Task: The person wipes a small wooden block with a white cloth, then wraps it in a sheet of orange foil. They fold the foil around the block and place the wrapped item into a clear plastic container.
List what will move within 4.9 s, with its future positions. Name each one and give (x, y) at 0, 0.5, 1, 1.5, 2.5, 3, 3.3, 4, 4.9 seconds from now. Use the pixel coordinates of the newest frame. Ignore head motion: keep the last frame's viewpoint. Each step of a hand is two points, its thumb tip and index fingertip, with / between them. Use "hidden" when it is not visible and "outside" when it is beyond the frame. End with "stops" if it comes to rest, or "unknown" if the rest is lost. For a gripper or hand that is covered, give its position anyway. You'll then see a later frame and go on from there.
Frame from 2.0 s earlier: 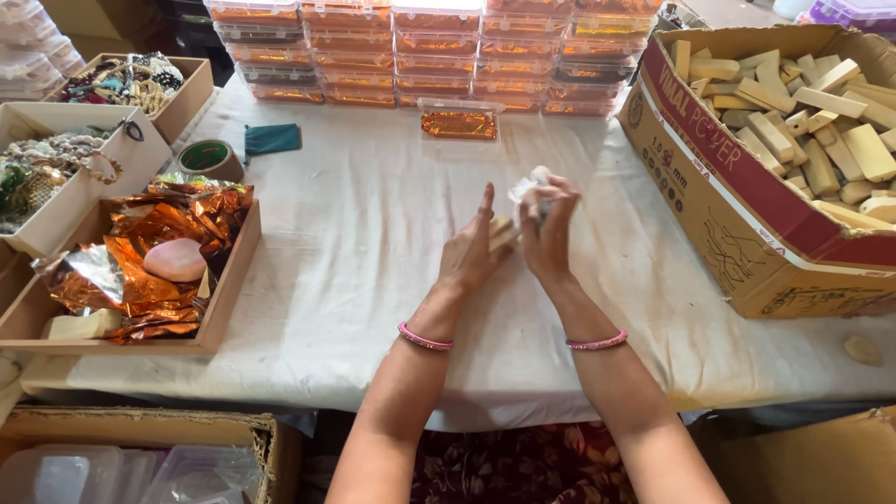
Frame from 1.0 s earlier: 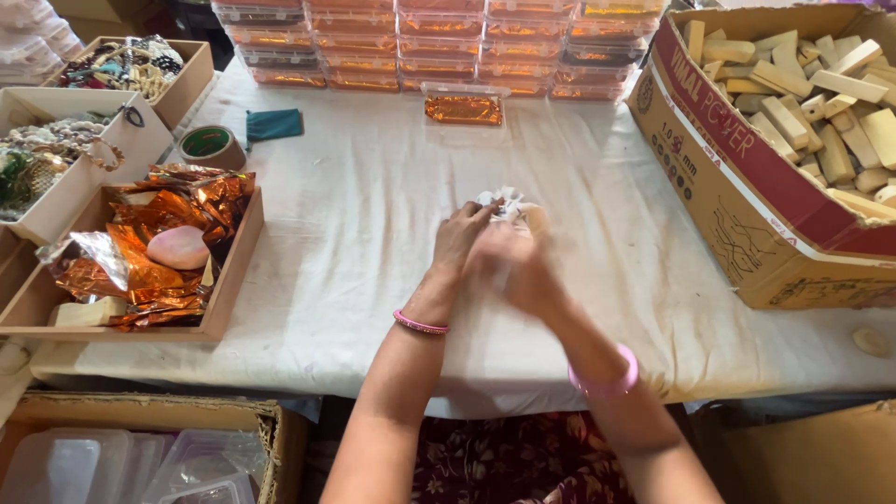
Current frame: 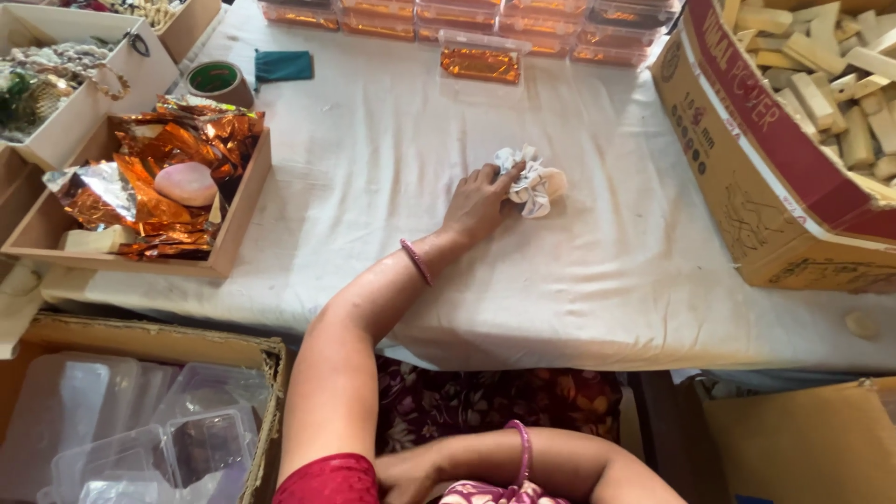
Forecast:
white cloth: (526, 179) (526, 179) (526, 179) (508, 175) (527, 167) (561, 162) (500, 152) (542, 154) (573, 164)
small wooden block: hidden hidden hidden hidden hidden (511, 185) (518, 146) (508, 211) (480, 174)
left hand: (515, 204)/(524, 163) (513, 202)/(523, 161) (521, 204)/(528, 161) (513, 198)/(501, 141) (509, 204)/(491, 139) (521, 211)/(494, 175) (485, 167)/(500, 162) (508, 176)/(523, 179) (539, 178)/(536, 173)

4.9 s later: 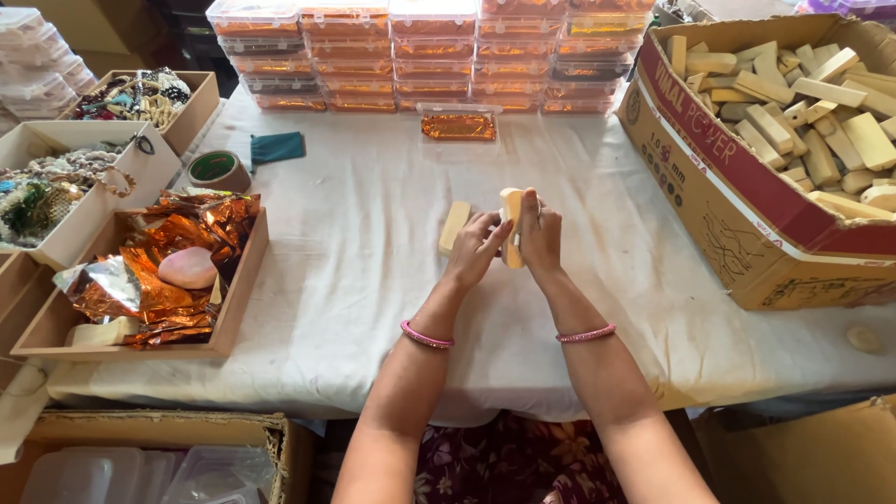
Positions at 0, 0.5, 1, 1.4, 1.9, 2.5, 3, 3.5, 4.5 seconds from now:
white cloth: (539, 207) (485, 205) (456, 230) (577, 210) (561, 213) stops
small wooden block: (454, 227) (454, 227) (458, 225) (462, 224) (461, 215) (480, 217) (461, 223) (463, 209) (472, 250)
small wooden block: (512, 227) (484, 252) (493, 254) (501, 255) (490, 225) (494, 209) (479, 211) (479, 224) (465, 238)
left hand: (510, 223)/(508, 218) (478, 210)/(495, 204) (480, 219)/(491, 207) (471, 219)/(466, 207) (459, 214)/(455, 196) (464, 208)/(474, 196) (443, 208)/(462, 198) (463, 210)/(448, 186) (316, 186)/(279, 164)
right hand: (528, 190)/(516, 205) (484, 220)/(486, 191) (459, 254)/(459, 217) (507, 215)/(525, 198) (490, 221)/(508, 196) (491, 219)/(510, 183) (478, 226)/(485, 207) (484, 229)/(498, 204) (491, 235)/(483, 230)

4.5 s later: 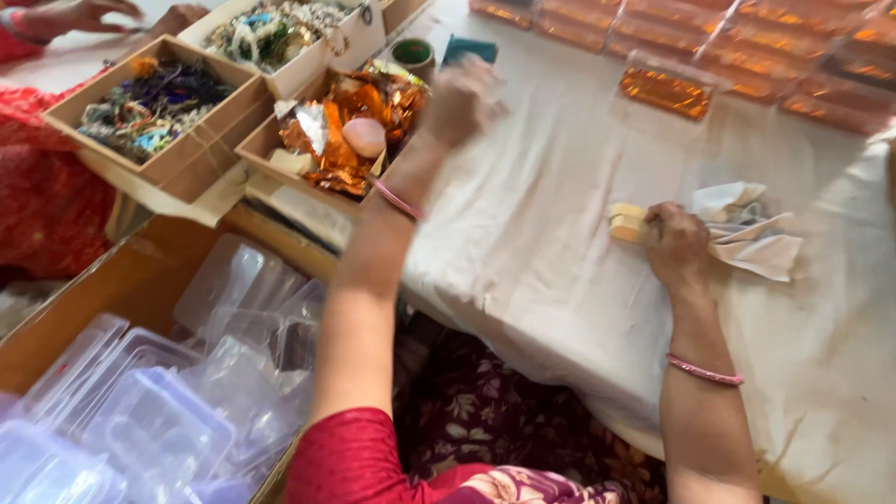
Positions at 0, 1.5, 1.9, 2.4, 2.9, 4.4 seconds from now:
small wooden block: (629, 230) (655, 220) (726, 192) (653, 239) (737, 207) (648, 248)
small wooden block: (630, 214) (663, 209) (740, 190) (659, 232) (749, 202) (648, 233)
orange and silver foil sheet: (314, 132) (563, 162) (632, 214) (611, 193) (619, 195) (644, 211)
left hand: (506, 110)/(483, 78) (610, 187)/(611, 181) (620, 264)/(625, 265) (595, 192)/(576, 198) (616, 248)/(640, 232) (620, 245)/(632, 205)
right hand: (654, 224)/(649, 216) (649, 236)/(674, 215) (712, 209)/(766, 202) (650, 250)/(674, 221) (712, 216)/(765, 202) (661, 262)/(670, 245)

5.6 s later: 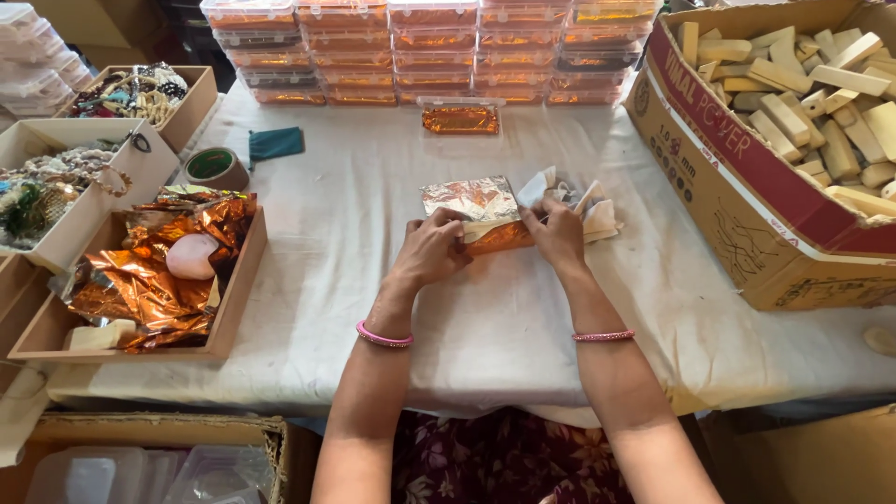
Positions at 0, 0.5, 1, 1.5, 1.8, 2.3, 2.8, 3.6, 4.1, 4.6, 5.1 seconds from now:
orange and silver foil sheet: (475, 214) (476, 214) (475, 217) (477, 221) (480, 222) (477, 224) (476, 221) (478, 232) (477, 231) (475, 234) (478, 243)
left hand: (466, 259)/(459, 239) (460, 253)/(456, 243) (467, 245)/(456, 238) (478, 241)/(464, 223) (479, 234)/(469, 231) (476, 233)/(468, 232) (473, 230)/(467, 230) (468, 220)/(455, 209) (486, 252)/(461, 241) (484, 252)/(466, 237) (479, 248)/(465, 249)
right hand: (519, 211)/(529, 214) (512, 209)/(516, 216) (508, 234)/(509, 227) (507, 229)/(515, 229) (509, 230)/(516, 227) (498, 234)/(507, 214) (489, 254)/(496, 239) (489, 238)/(498, 238) (485, 239)/(497, 243) (498, 236)/(497, 226) (499, 246)/(495, 237)

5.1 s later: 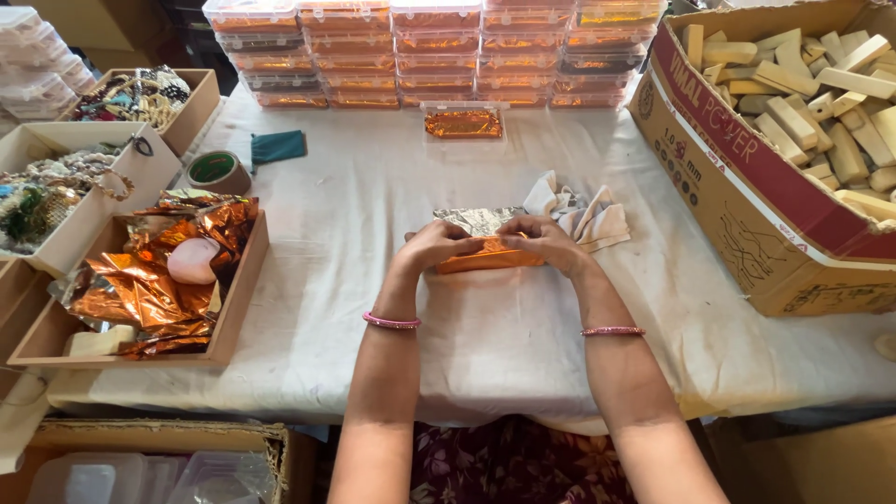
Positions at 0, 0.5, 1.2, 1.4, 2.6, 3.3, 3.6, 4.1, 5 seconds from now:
orange and silver foil sheet: (482, 241) (483, 242) (487, 235) (487, 235) (487, 234) (489, 231) (489, 233) (491, 230) (492, 258)
left hand: (482, 245)/(468, 246) (480, 244)/(466, 238) (482, 240)/(469, 237) (481, 237)/(466, 238) (477, 234)/(472, 224) (476, 230)/(472, 216) (478, 237)/(472, 228) (470, 230)/(468, 230) (477, 256)/(473, 246)
right hand: (502, 244)/(499, 234) (508, 225)/(517, 217) (499, 226)/(506, 214) (500, 225)/(505, 210) (504, 226)/(507, 218) (506, 226)/(504, 214) (502, 231)/(501, 221) (513, 235)/(498, 224) (519, 250)/(514, 242)

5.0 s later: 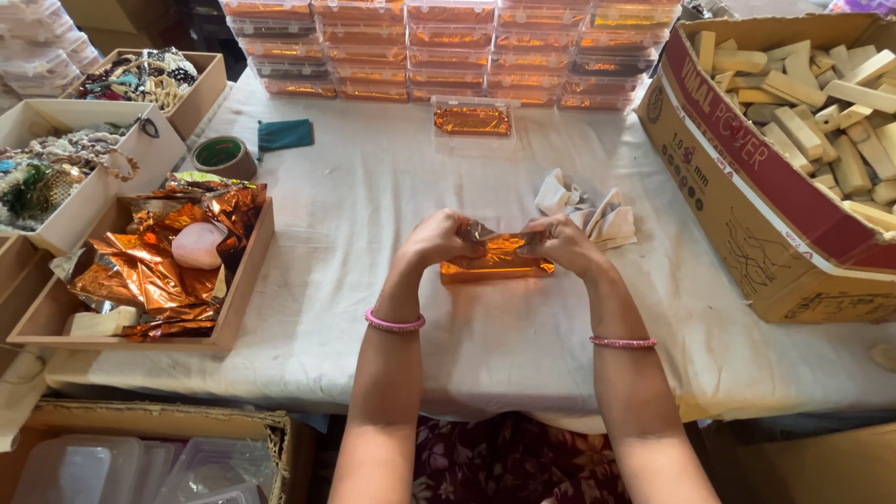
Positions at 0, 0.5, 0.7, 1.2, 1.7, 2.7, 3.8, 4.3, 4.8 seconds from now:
orange and silver foil sheet: (496, 256) (489, 253) (487, 254) (488, 249) (487, 250) (487, 236) (507, 236) (499, 229) (502, 227)
left hand: (481, 253)/(477, 243) (480, 250)/(479, 242) (479, 251)/(476, 245) (482, 233)/(474, 226) (481, 227)/(466, 202) (482, 225)/(478, 222) (484, 242)/(484, 222) stops
right hand: (523, 250)/(518, 241) (510, 262)/(506, 240) (509, 275)/(507, 241) (506, 257)/(506, 238) (506, 245)/(502, 232) (503, 237)/(504, 223) (563, 56)/outside (496, 215)/(499, 171) (512, 236)/(519, 197)

